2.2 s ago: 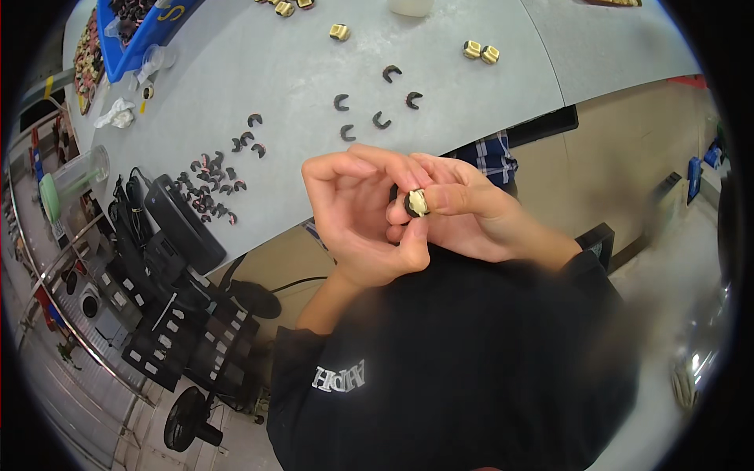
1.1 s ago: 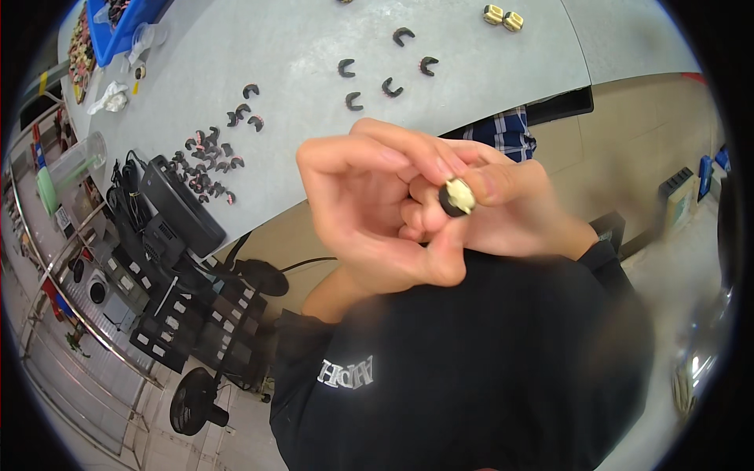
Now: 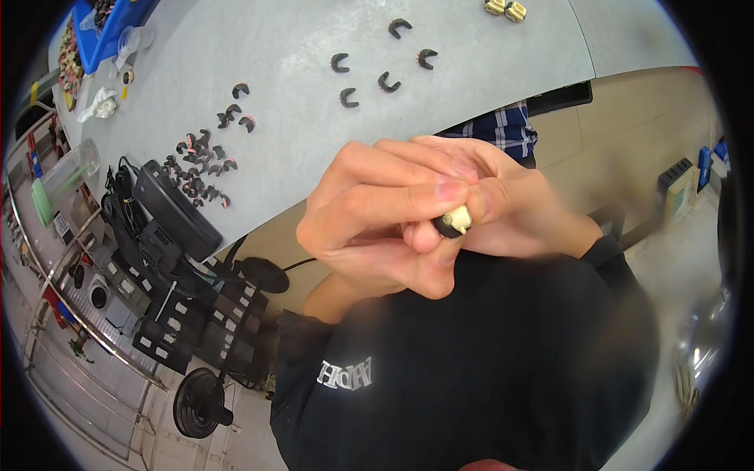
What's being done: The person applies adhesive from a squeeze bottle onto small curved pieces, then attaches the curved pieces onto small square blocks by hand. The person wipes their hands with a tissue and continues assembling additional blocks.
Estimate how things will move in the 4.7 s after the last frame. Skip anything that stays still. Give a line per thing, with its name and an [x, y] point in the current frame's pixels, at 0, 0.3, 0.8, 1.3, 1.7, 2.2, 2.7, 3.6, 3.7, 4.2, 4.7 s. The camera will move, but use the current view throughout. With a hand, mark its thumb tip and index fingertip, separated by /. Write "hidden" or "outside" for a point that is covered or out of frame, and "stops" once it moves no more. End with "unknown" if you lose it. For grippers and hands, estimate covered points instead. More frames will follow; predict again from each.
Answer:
cream square block with dark curved piece: [454, 220] [448, 219] [466, 222] outside outside stops
cream square block: hidden hidden hidden hidden hidden hidden [412, 149] [430, 209] [436, 207] [423, 189] [414, 199]
dark curved piece: [348, 97] [348, 97] [348, 97] [348, 97] [334, 116] [320, 138] [360, 191] [392, 203] [395, 205] [416, 213] [406, 220]
left hand: [464, 232]/[452, 193] [457, 228]/[437, 188] [454, 211]/[449, 198] [359, 112]/[325, 76] [360, 109]/[318, 75] [362, 126]/[283, 109] [401, 164]/[307, 155] [436, 215]/[364, 216] [439, 213]/[360, 206] [420, 197]/[328, 173] [418, 200]/[329, 187]
right hand: [475, 201]/[439, 182] [474, 214]/[450, 160] [476, 214]/[489, 152] outside unknown

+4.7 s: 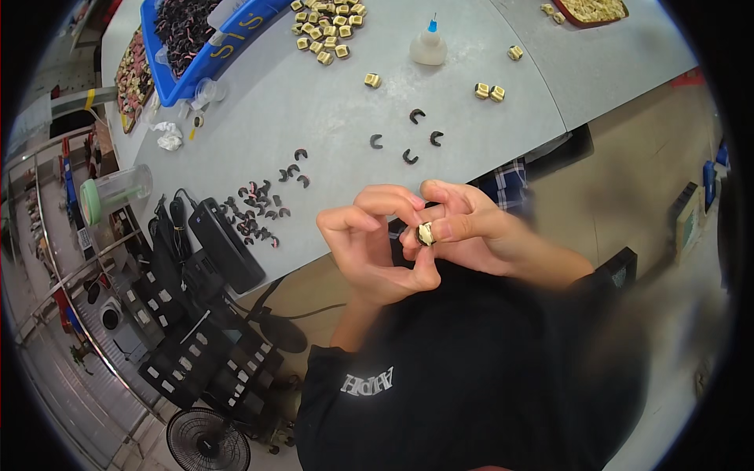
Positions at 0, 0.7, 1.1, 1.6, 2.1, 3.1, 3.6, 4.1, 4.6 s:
cream square block: [426, 233] [478, 315] [524, 103] [516, 70] stops
cream square block: [558, 18] [558, 18] [558, 18] [561, 18] [556, 30] [451, 222] [467, 256] [468, 267] [446, 219]
dark curved piece: [419, 234] [470, 317] hidden hidden hidden hidden hidden hidden hidden
dark curved piece: [376, 141] [376, 141] [376, 141] [376, 141] [374, 148] [442, 225] [458, 258] [458, 269] [436, 222]
left hand: [430, 239]/[371, 223] [482, 295]/[425, 326] [388, 185]/[362, 159] [373, 156]/[366, 130] [378, 160]/[345, 125] [441, 228]/[421, 195] [466, 276]/[415, 255] [470, 275]/[436, 266] [443, 230]/[387, 197]
right hand: [440, 228]/[439, 204] [488, 326]/[476, 244] [524, 118]/[550, 101] [549, 24]/[559, 21] [553, 38]/[550, 23] [455, 218]/[461, 187] [477, 265]/[472, 203] [473, 276]/[462, 222] [454, 215]/[425, 208]

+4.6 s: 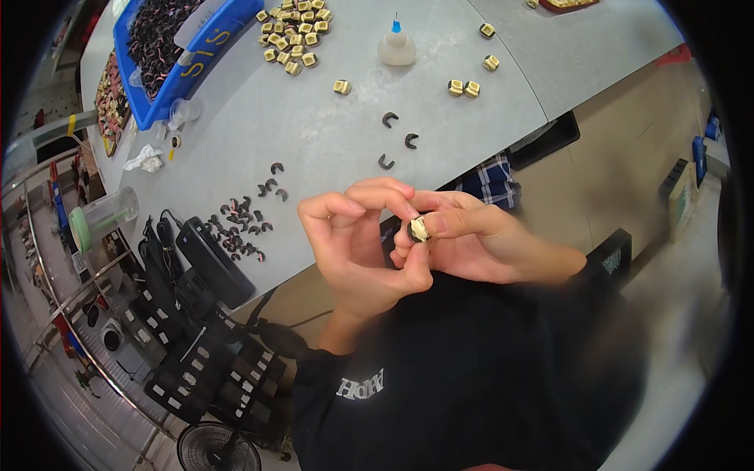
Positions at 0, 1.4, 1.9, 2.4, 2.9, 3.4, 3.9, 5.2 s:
cream square block: [421, 228] [505, 74] stops
cream square block: [533, 4] [533, 4] [531, 5] [532, 85] [430, 239] [442, 267] [464, 309] [422, 223]
dark curved piece: [385, 162] [385, 162] [386, 229] [391, 269] [413, 242] [437, 265] hidden hidden
left hand: [422, 236]/[359, 209] [390, 173]/[371, 160] [401, 221]/[337, 249] [418, 265]/[325, 276] [427, 245]/[351, 242] [441, 268]/[391, 283] [450, 315]/[397, 330] [429, 229]/[369, 224]
right hand: [430, 222]/[402, 215] [526, 58]/[536, 46] [535, 8]/[535, 1] [532, 83]/[526, 61] [447, 229]/[438, 214] [454, 265]/[457, 226] [474, 317]/[484, 234] [438, 215]/[422, 214]

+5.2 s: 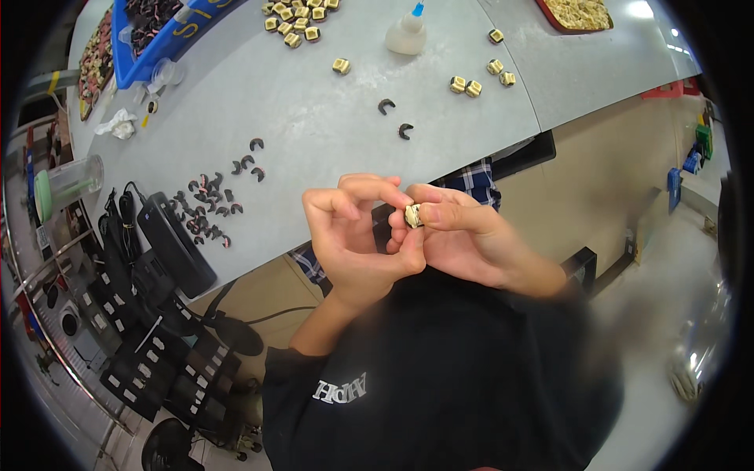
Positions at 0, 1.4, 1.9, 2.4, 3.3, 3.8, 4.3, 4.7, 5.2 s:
cream square block: [413, 215] [506, 62] stops
cream square block: hidden hidden hidden [490, 94] [409, 145] [414, 161] [410, 172] [407, 172] [387, 152]
dark curved piece: [404, 131] [408, 136] [407, 138] [403, 151] [397, 150] [404, 162] [401, 173] [399, 173] [380, 154]
left hand: [417, 224]/[356, 211] [406, 149]/[395, 131] [407, 153]/[392, 137] [405, 163]/[371, 149] [407, 160]/[365, 151] [411, 165]/[369, 169] [410, 174]/[362, 188] [412, 175]/[360, 199] [393, 170]/[339, 155]
right hand: [433, 207]/[412, 207] outside [549, 23]/[543, 17] [493, 106]/[496, 82] [421, 152]/[422, 132] [422, 167]/[430, 149] [419, 174]/[441, 140] [416, 174]/[437, 142] [407, 145]/[413, 153]

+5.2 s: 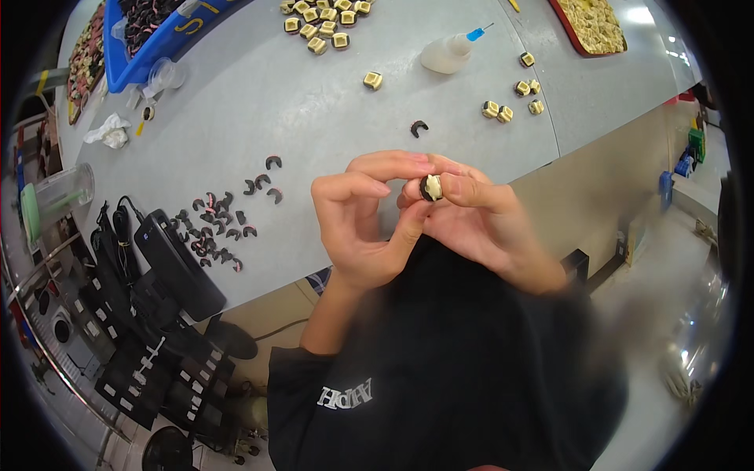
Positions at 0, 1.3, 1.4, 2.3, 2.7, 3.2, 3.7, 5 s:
cream square block: [434, 187] [547, 85] stops
cream square block: hidden hidden hidden [581, 11] [490, 151] [447, 169] [446, 180] [464, 172]
dark curved piece: [418, 128] [418, 128] [418, 128] [411, 140] [432, 164] [435, 172] hidden hidden
left hand: [428, 200]/[380, 186] [400, 143]/[408, 105] [397, 144]/[403, 106] [415, 149]/[395, 119] [437, 170]/[416, 149] [442, 178]/[413, 161] [442, 184]/[413, 172] [451, 201]/[424, 167]
right hand: [452, 180]/[454, 186] [543, 95]/[551, 84] [550, 81]/[557, 71] [584, 21]/[586, 11] [496, 159]/[489, 138] [450, 168]/[439, 156] [457, 177]/[449, 152] [489, 155]/[440, 151]

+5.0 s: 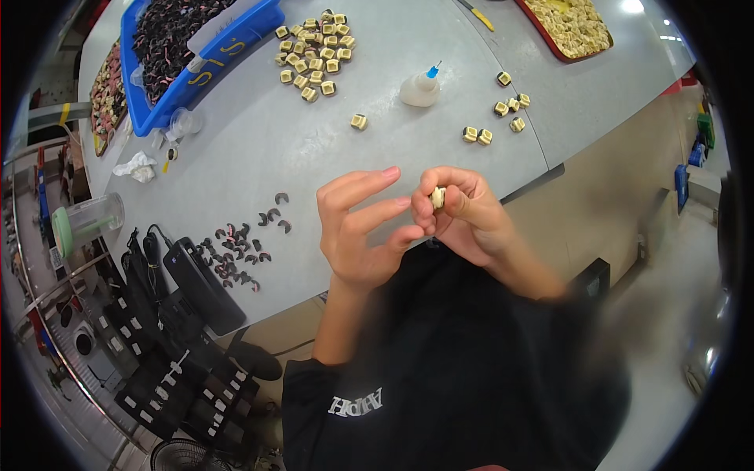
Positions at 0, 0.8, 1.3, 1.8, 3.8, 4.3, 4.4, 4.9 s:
cream square block: [438, 198] [429, 249] [426, 243] hidden [552, 94] stops
crumpled white tissue: [137, 167] [137, 167] [137, 167] [137, 167] outside [538, 422] [526, 417] [445, 441]
left hand: [425, 225]/[399, 198] [431, 242]/[420, 236] [425, 245]/[418, 244] [164, 236]/[148, 230] outside outside/[546, 457] [481, 469]/[539, 453] [413, 461]/[442, 462]
right hand: [458, 181]/[418, 181] [436, 259]/[409, 210] [437, 254]/[414, 205] [550, 100]/[551, 91] [558, 98]/[567, 81] [567, 100]/[574, 82] [569, 97]/[581, 78] [447, 242]/[445, 240]

